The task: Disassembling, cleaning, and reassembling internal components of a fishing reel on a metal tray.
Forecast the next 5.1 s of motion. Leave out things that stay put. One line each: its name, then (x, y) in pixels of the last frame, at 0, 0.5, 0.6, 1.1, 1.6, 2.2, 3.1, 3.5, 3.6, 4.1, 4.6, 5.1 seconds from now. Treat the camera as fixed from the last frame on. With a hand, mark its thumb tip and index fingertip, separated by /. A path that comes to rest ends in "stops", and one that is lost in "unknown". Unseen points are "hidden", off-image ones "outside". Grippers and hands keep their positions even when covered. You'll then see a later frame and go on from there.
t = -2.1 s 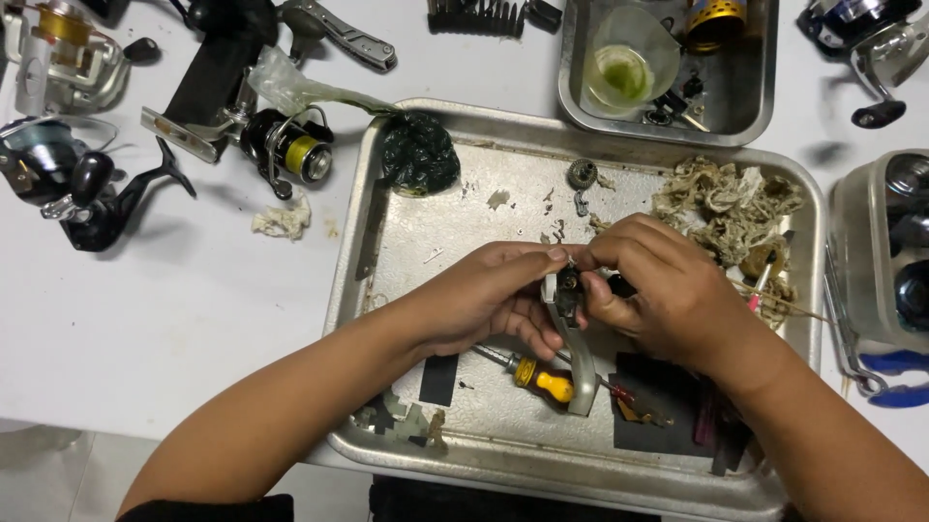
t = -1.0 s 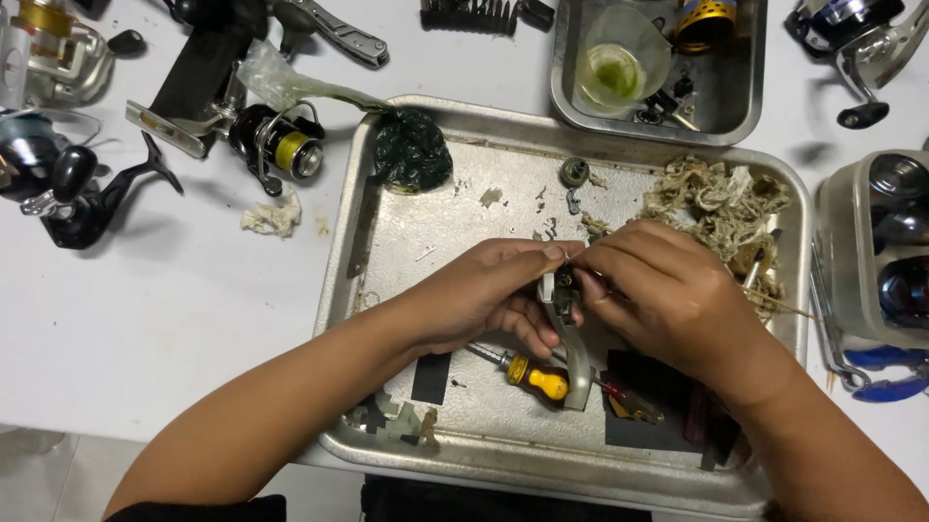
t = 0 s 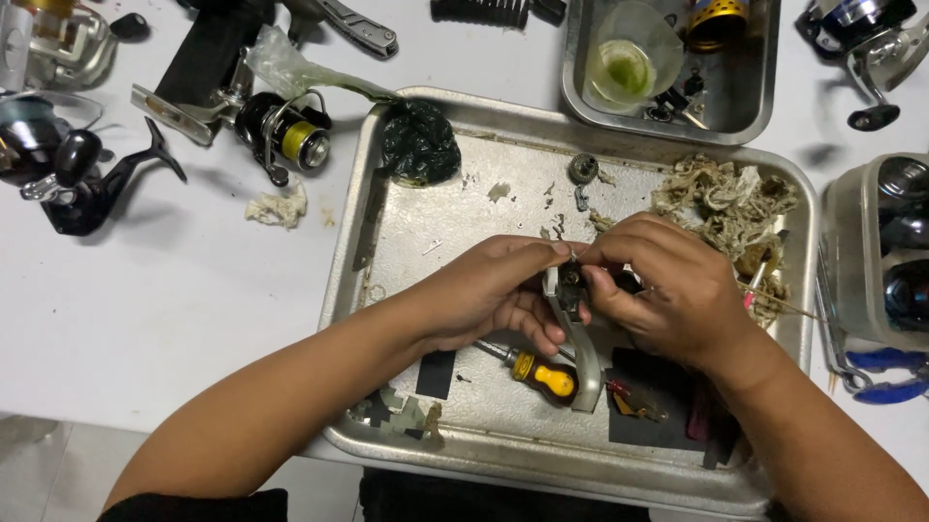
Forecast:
left hand: (569, 255)/(593, 278) (571, 256)/(592, 282) (569, 257)/(592, 280) (569, 254)/(591, 277) (561, 252)/(594, 231) (573, 258)/(563, 243) (572, 257)/(574, 251) (572, 258)/(574, 253) (572, 258)/(574, 253) (568, 253)/(566, 261) (570, 256)/(567, 260) (572, 259)/(567, 253)

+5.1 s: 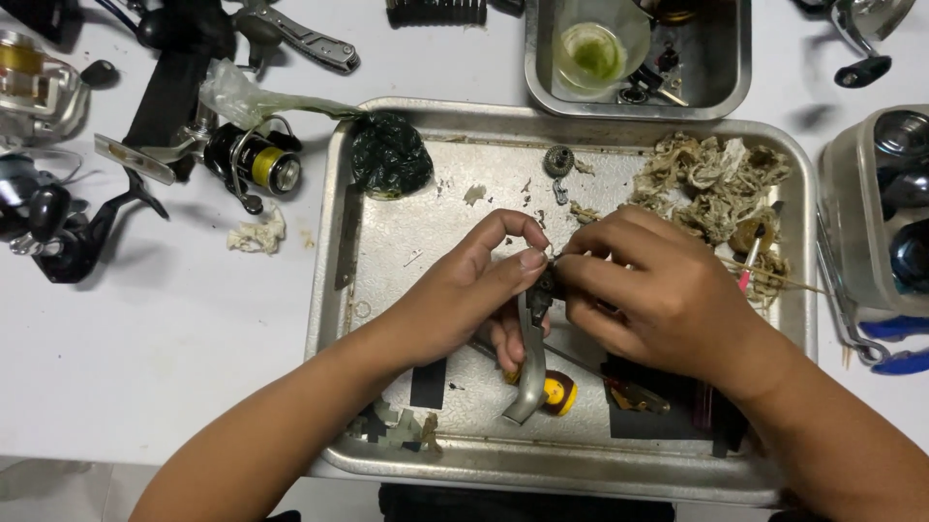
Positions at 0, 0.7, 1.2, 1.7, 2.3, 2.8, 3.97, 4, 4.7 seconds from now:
silver fishing reel body: (537, 296) (538, 295) (546, 298) (544, 298) (551, 297) (550, 300) (553, 311) (553, 312) (548, 306)
left hand: (542, 263)/(542, 255) (541, 265)/(540, 251) (554, 277)/(547, 258) (555, 283)/(555, 259) (560, 302)/(552, 272) (553, 285)/(549, 263) (555, 293)/(555, 275) (555, 293)/(554, 275) (540, 287)/(556, 272)
right hand: (561, 288)/(564, 268) (569, 269)/(581, 267) (558, 280)/(572, 273) (565, 271)/(576, 269) (569, 283)/(579, 278) (571, 269)/(579, 265) (562, 284)/(579, 279) (562, 285)/(577, 279) (570, 294)/(565, 277)

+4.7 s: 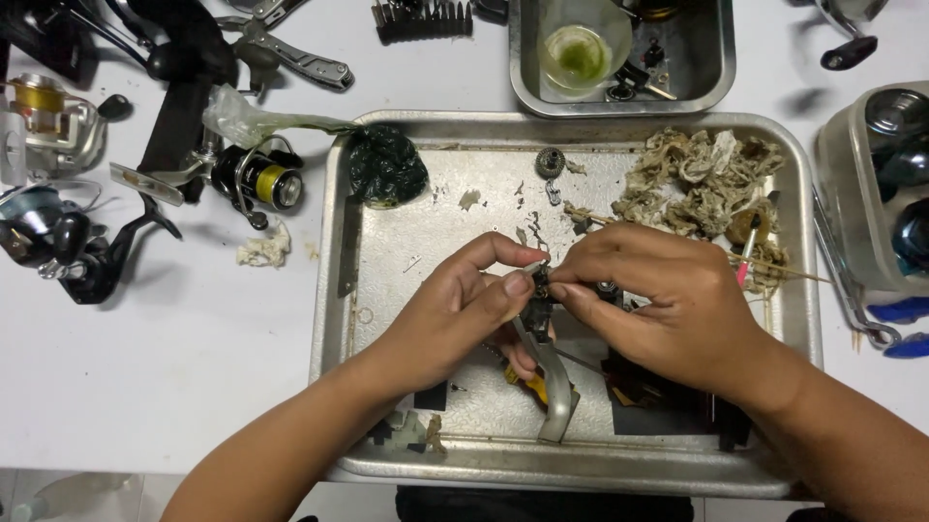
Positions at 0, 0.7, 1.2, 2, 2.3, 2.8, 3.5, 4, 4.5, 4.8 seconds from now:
silver fishing reel body: (537, 304) (538, 305) (543, 293) (540, 277) (538, 276) (540, 281) (542, 274) (539, 251) (552, 244) (547, 256)
left hand: (527, 286)/(545, 270) (527, 298)/(545, 274) (545, 327)/(560, 246) (551, 303)/(560, 228) (541, 296)/(552, 229) (538, 300)/(551, 231) (543, 301)/(556, 225) (543, 298)/(548, 216) (547, 284)/(568, 204) (533, 288)/(568, 204)
right hand: (557, 291)/(550, 275) (566, 296)/(554, 281) (556, 284)/(557, 264) (550, 285)/(550, 267) (548, 292)/(552, 273) (554, 275)/(553, 262) (554, 271)/(555, 255) (565, 272)/(563, 254) (569, 274)/(574, 256) (565, 279)/(573, 265)

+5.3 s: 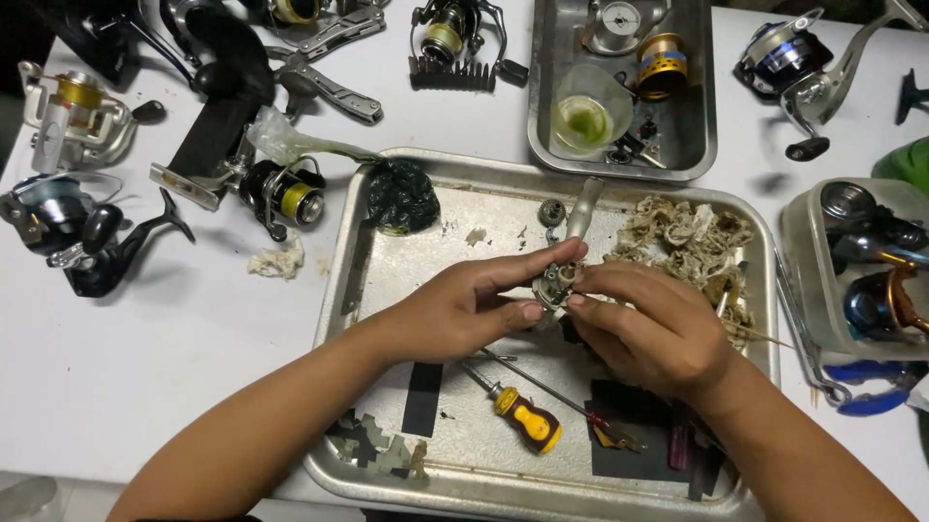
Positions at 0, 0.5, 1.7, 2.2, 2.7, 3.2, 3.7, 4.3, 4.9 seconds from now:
silver fishing reel body: (556, 286) (554, 290) (553, 295) (552, 295) (546, 282) (541, 291) (531, 308) (534, 305) (539, 295)
left hand: (544, 313)/(577, 243) (542, 306)/(574, 265) (544, 320)/(549, 280) (550, 321)/(549, 280) (547, 317)/(554, 264) (526, 313)/(555, 254) (526, 316)/(559, 264) stops
right hand: (569, 314)/(580, 304) (566, 315)/(572, 316) (569, 317)/(571, 320) (569, 314)/(570, 320) (569, 306)/(569, 307) (562, 311)/(547, 277) (551, 330)/(534, 296) (549, 314)/(532, 288) (559, 294)/(551, 276)

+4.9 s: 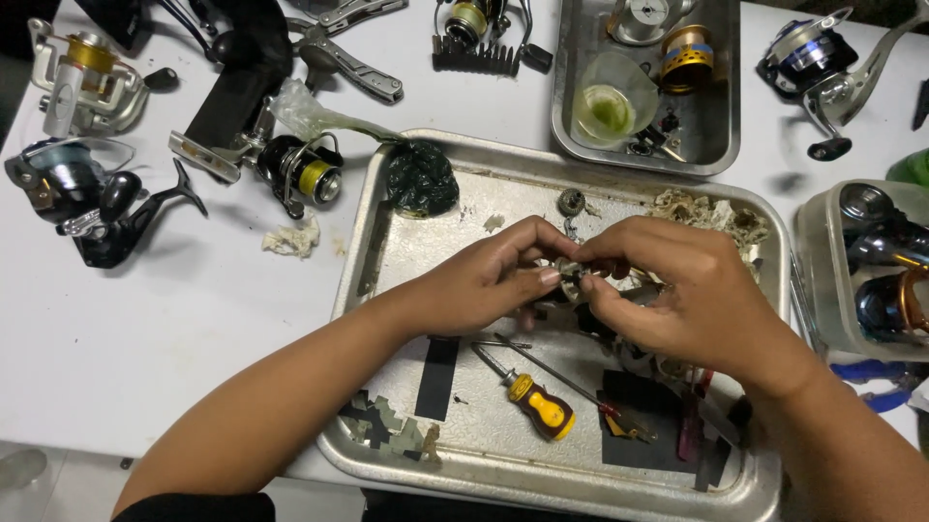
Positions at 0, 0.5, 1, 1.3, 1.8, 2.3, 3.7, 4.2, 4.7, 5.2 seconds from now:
silver fishing reel body: (563, 281) (553, 277) (534, 279) (534, 281) (531, 280) (530, 276) (561, 288) (564, 259) stops
left hand: (558, 284)/(582, 259) (554, 278)/(569, 259) (545, 278)/(575, 214) (545, 279)/(576, 224) (546, 282)/(572, 231) (543, 272)/(569, 202) (551, 302)/(589, 254) (546, 281)/(577, 213) (542, 281)/(579, 227) (547, 286)/(577, 233)
right hand: (584, 281)/(577, 263) (600, 261)/(584, 244) (559, 257)/(541, 261) (556, 260)/(534, 253) (551, 260)/(538, 256) (551, 256)/(537, 262) (587, 287)/(595, 276) (577, 282)/(585, 238) (575, 279)/(585, 243) (573, 285)/(584, 246)

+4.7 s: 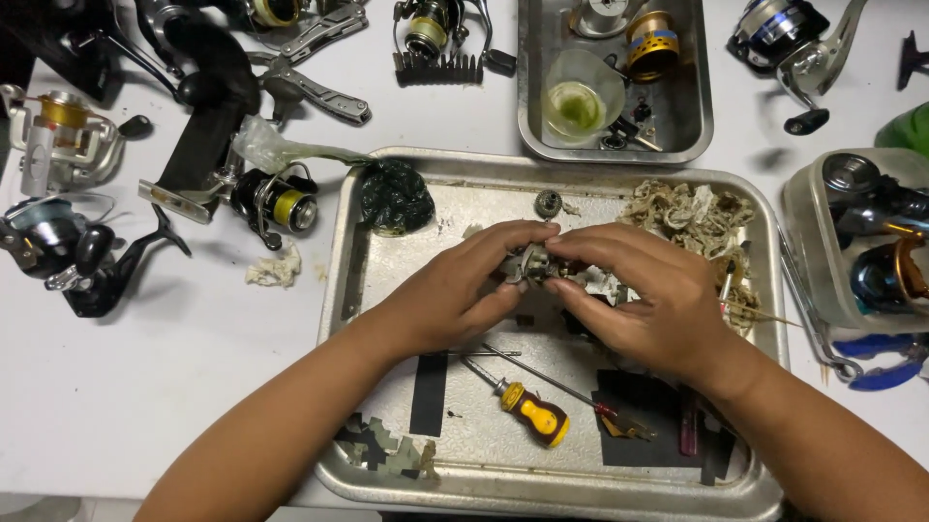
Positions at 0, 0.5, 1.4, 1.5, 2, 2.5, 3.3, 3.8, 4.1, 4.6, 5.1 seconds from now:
right hand: (547, 286)/(551, 249) (544, 293)/(549, 254) (558, 277)/(567, 267) (558, 276)/(566, 265) (562, 274)/(566, 261) (554, 283)/(566, 243) (521, 285)/(545, 254) (526, 287)/(549, 233) (562, 274)/(562, 252) (554, 281)/(557, 252) (559, 284)/(561, 263)

